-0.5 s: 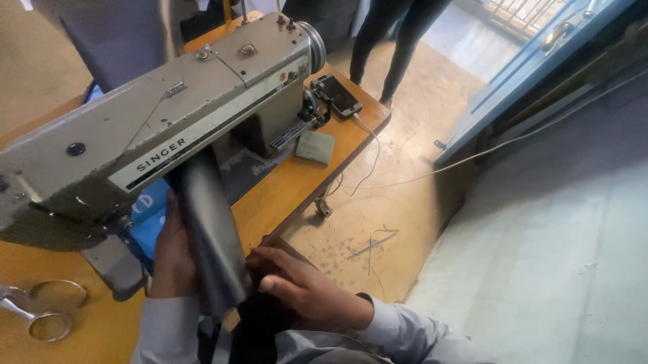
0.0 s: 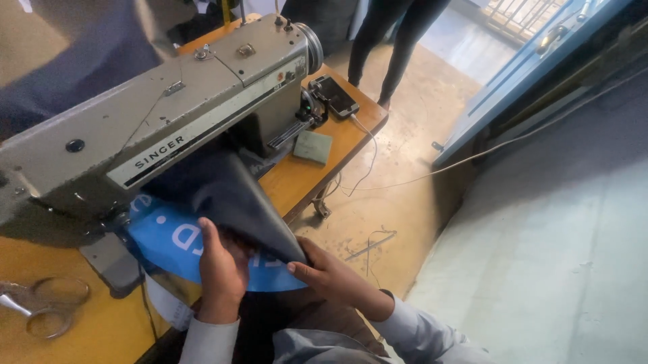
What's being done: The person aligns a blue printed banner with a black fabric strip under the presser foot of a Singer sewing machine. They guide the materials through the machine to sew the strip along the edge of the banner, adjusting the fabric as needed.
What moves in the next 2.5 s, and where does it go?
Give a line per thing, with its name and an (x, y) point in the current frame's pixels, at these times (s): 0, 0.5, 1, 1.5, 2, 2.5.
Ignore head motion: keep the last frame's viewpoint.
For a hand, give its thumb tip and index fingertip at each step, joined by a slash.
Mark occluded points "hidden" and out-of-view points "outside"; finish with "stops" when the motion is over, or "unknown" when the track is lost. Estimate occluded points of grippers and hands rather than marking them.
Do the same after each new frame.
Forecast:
black fabric sheet: (218, 192) (226, 197) (222, 200) (226, 198) (234, 196) (239, 186)
blue printed banner: (190, 247) (209, 258) (217, 267) (214, 262) (242, 268) (240, 261)
left hand: (203, 221)/(218, 201) (282, 240)/(283, 241) (291, 255)/(297, 236) (277, 252)/(293, 260) (210, 243)/(204, 236) (213, 201)/(212, 198)
right hand: (288, 266)/(285, 246) (323, 246)/(318, 223) (321, 251)/(324, 224) (325, 256)/(327, 232) (346, 267)/(338, 231) (348, 274)/(345, 227)

